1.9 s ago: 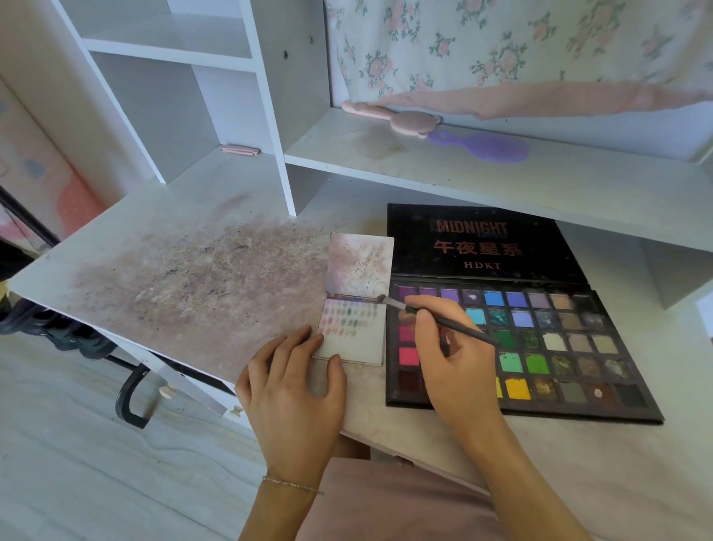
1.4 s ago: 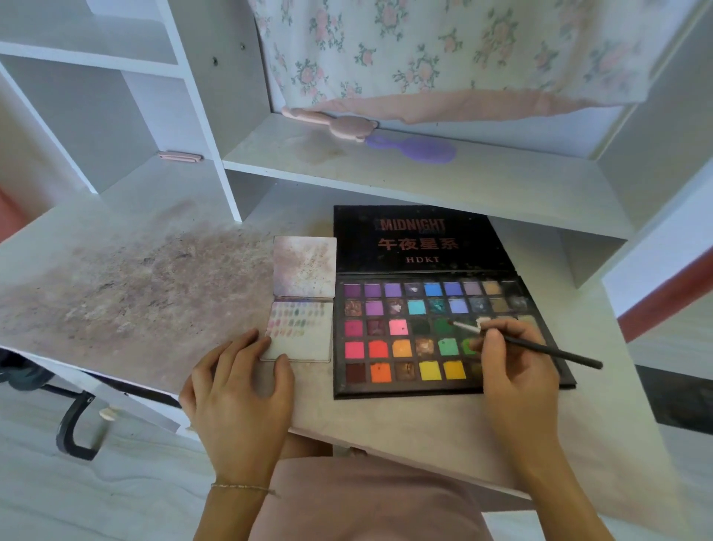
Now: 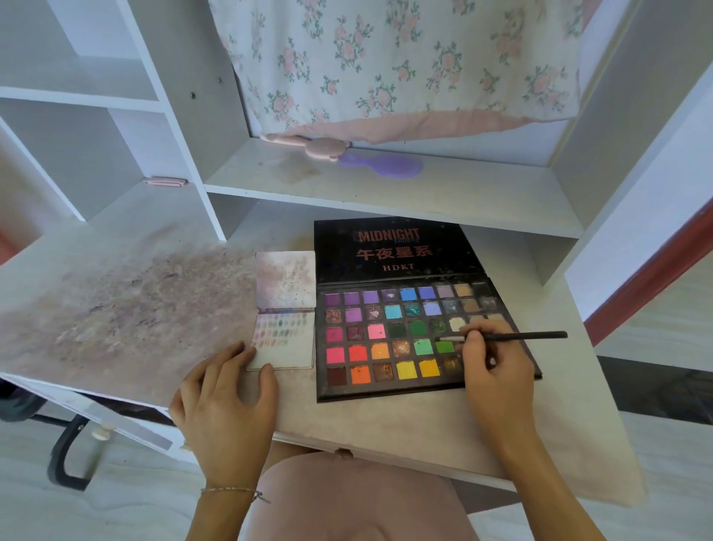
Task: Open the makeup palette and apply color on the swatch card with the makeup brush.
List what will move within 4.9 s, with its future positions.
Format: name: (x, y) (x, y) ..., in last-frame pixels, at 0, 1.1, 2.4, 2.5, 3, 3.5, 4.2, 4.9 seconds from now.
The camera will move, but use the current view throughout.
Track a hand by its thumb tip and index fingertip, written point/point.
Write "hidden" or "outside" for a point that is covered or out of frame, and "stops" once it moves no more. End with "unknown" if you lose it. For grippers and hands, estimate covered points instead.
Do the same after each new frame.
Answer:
black-handled makeup brush: (501, 337) (332, 327) (332, 329) (331, 330) (376, 318) (529, 324) (541, 331) (467, 329)
left hand: (265, 365)/(254, 351) (270, 361)/(256, 349) (271, 362)/(255, 350) (271, 362)/(255, 351) (270, 362)/(256, 351) (282, 363)/(254, 347) (283, 377)/(282, 363) (283, 380)/(284, 363)
right hand: (464, 332)/(457, 333) (309, 331)/(305, 332) (312, 333)/(305, 331) (312, 334)/(303, 334) (353, 310)/(337, 299) (495, 319)/(486, 319) (508, 328)/(499, 334) (434, 331)/(423, 333)

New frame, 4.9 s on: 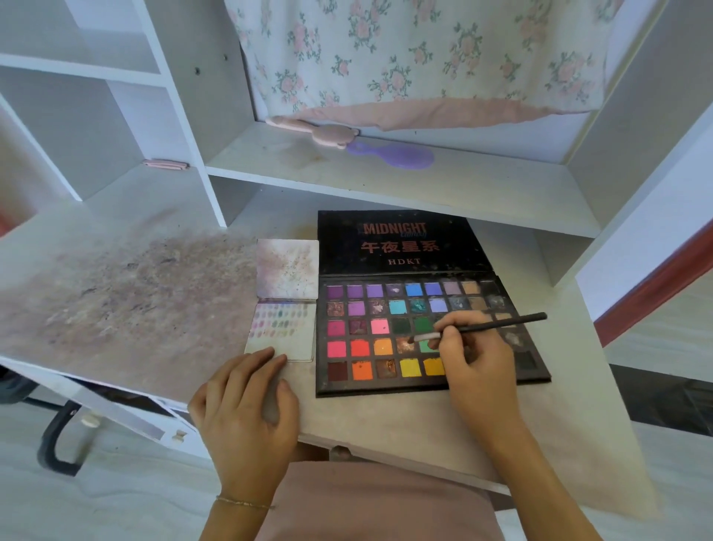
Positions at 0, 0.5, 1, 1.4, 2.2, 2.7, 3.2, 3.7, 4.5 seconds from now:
black-handled makeup brush: (477, 327) (344, 308) (338, 313) (336, 316) (338, 315) (422, 311) (519, 328) (583, 338) (576, 337)
left hand: (282, 373)/(282, 355) (287, 375)/(278, 348) (282, 374)/(282, 347) (281, 374)/(281, 349) (288, 376)/(283, 352) (285, 358)/(279, 345) (276, 272)/(265, 260) (277, 264)/(262, 252) (278, 266)/(261, 252)
right hand: (442, 327)/(431, 330) (317, 313)/(314, 317) (312, 317)/(311, 321) (313, 321)/(309, 323) (314, 319)/(310, 322) (390, 306)/(380, 301) (480, 316)/(467, 313) (548, 326)/(535, 323) (536, 326)/(525, 327)

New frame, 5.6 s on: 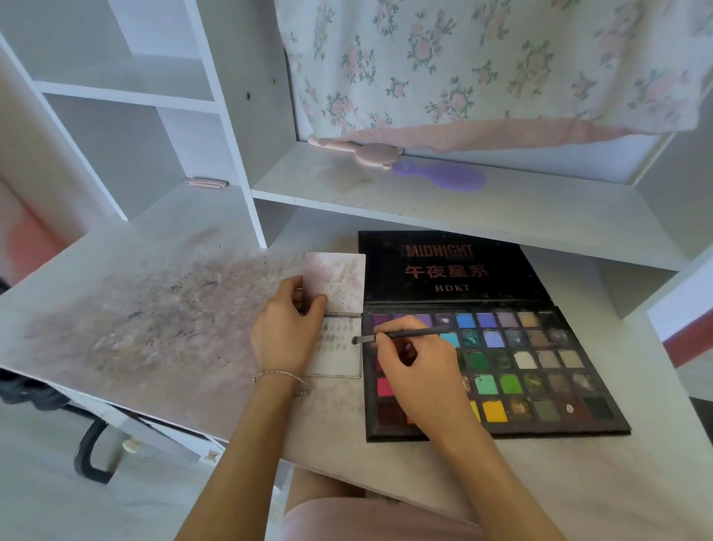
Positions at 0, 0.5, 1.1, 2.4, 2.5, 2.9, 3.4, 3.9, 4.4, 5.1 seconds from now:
black-handled makeup brush: (402, 334) (393, 339) (392, 336) (508, 426) (514, 426) (567, 424) (567, 406) (512, 401) (452, 366) (441, 354)
small folding white swatch card: (332, 315) (332, 314) (332, 315) (313, 360) (314, 366) (308, 363) (308, 363) (293, 349) (303, 317) (343, 285)
black Midnight eyeshadow palette: (468, 328) (468, 328) (468, 328) (468, 328) (468, 328) (468, 329) (479, 318) (486, 315) stops
left hand: (319, 292)/(307, 279) (320, 292)/(306, 278) (320, 291)/(305, 277) (322, 386)/(296, 361) (364, 410)/(342, 378) (384, 425)/(366, 391) (374, 383)/(372, 350) (324, 354)/(309, 332) (284, 285)/(281, 305) (353, 261)/(350, 273)
right hand: (376, 332)/(370, 338) (369, 336)/(365, 339) (370, 336)/(364, 337) (460, 409)/(448, 409) (462, 407)/(451, 406) (550, 392)/(535, 363) (551, 399)/(560, 360) (479, 370)/(466, 336) (413, 349)/(408, 339) (404, 354)/(395, 349)

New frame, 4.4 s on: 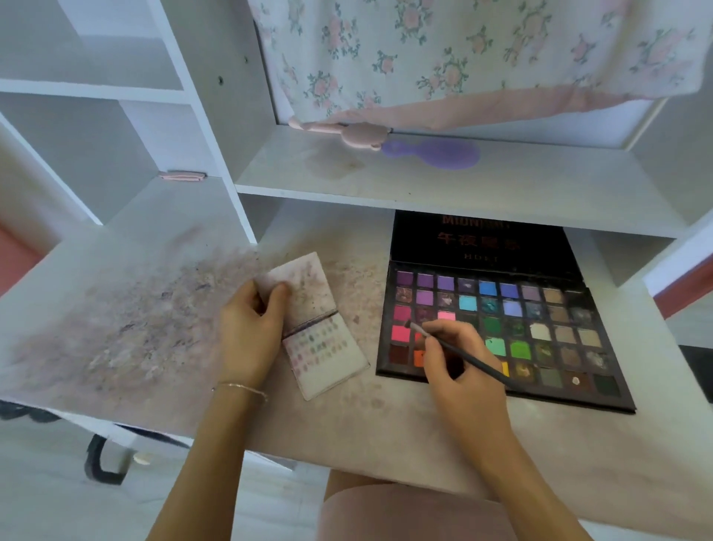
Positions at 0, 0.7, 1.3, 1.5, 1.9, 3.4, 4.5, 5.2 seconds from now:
black-handled makeup brush: (462, 355) (450, 343) (453, 337) (395, 321) (366, 328) (359, 331) (474, 343) (479, 339)
small folding white swatch card: (310, 323) (346, 284) (343, 291) (340, 295) (336, 294) (333, 295) (342, 299) (344, 298)
left hand: (281, 283)/(281, 305) (350, 251)/(348, 264) (348, 249)/(350, 259) (351, 262)/(356, 253) (355, 269)/(359, 251) stops
right hand: (421, 339)/(417, 332) (413, 345)/(404, 343) (409, 331)/(404, 326) (357, 320)/(351, 316) (337, 328)/(336, 333) (333, 332)/(331, 337) (439, 345)/(427, 353) (441, 337)/(430, 344)

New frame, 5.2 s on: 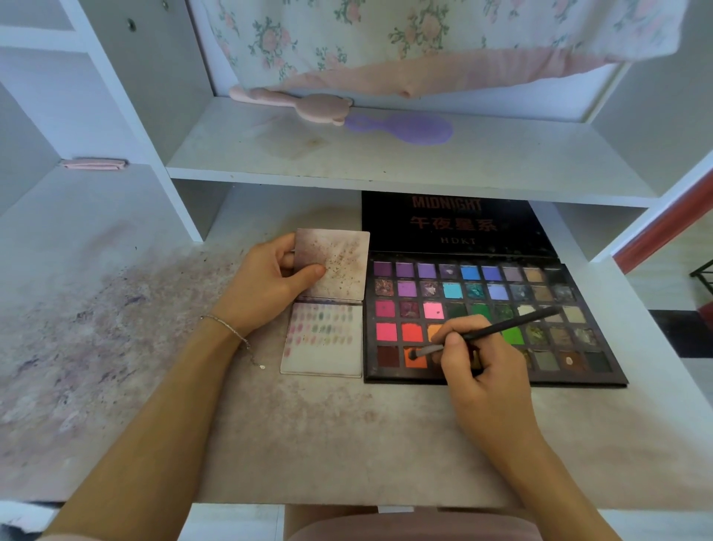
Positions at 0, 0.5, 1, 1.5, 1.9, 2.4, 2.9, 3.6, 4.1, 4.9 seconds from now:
black-handled makeup brush: (483, 331) (357, 336) (352, 337) (352, 340) (352, 338) (370, 332) (494, 342) (523, 346) (526, 343) (363, 343)
right hand: (439, 333)/(430, 343) (321, 338)/(316, 343) (318, 343)/(314, 343) (318, 344)/(312, 344) (318, 344)/(313, 342) (332, 333)/(321, 332) (442, 318)/(429, 315) (476, 346)/(465, 346) (478, 343)/(470, 345) (327, 342)/(327, 345)

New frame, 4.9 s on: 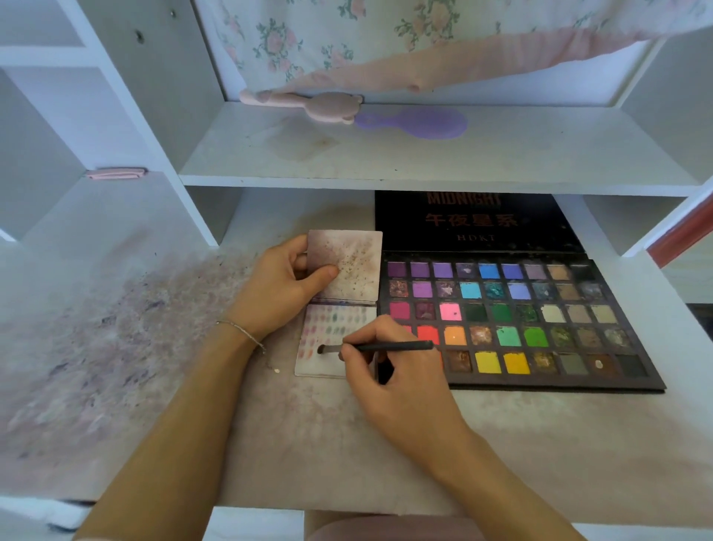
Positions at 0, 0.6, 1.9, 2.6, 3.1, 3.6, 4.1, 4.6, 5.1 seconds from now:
black-handled makeup brush: (375, 347) (369, 351) (404, 339) (605, 339) (564, 343) (573, 345) (387, 345) (380, 345) (377, 346)
right hand: (339, 347)/(339, 350) (335, 354)/(333, 353) (359, 334)/(358, 336) (551, 336)/(534, 340) (512, 343)/(512, 359) (518, 342)/(512, 343) (348, 347)/(343, 343) (343, 347)/(340, 344) (342, 349)/(340, 345)

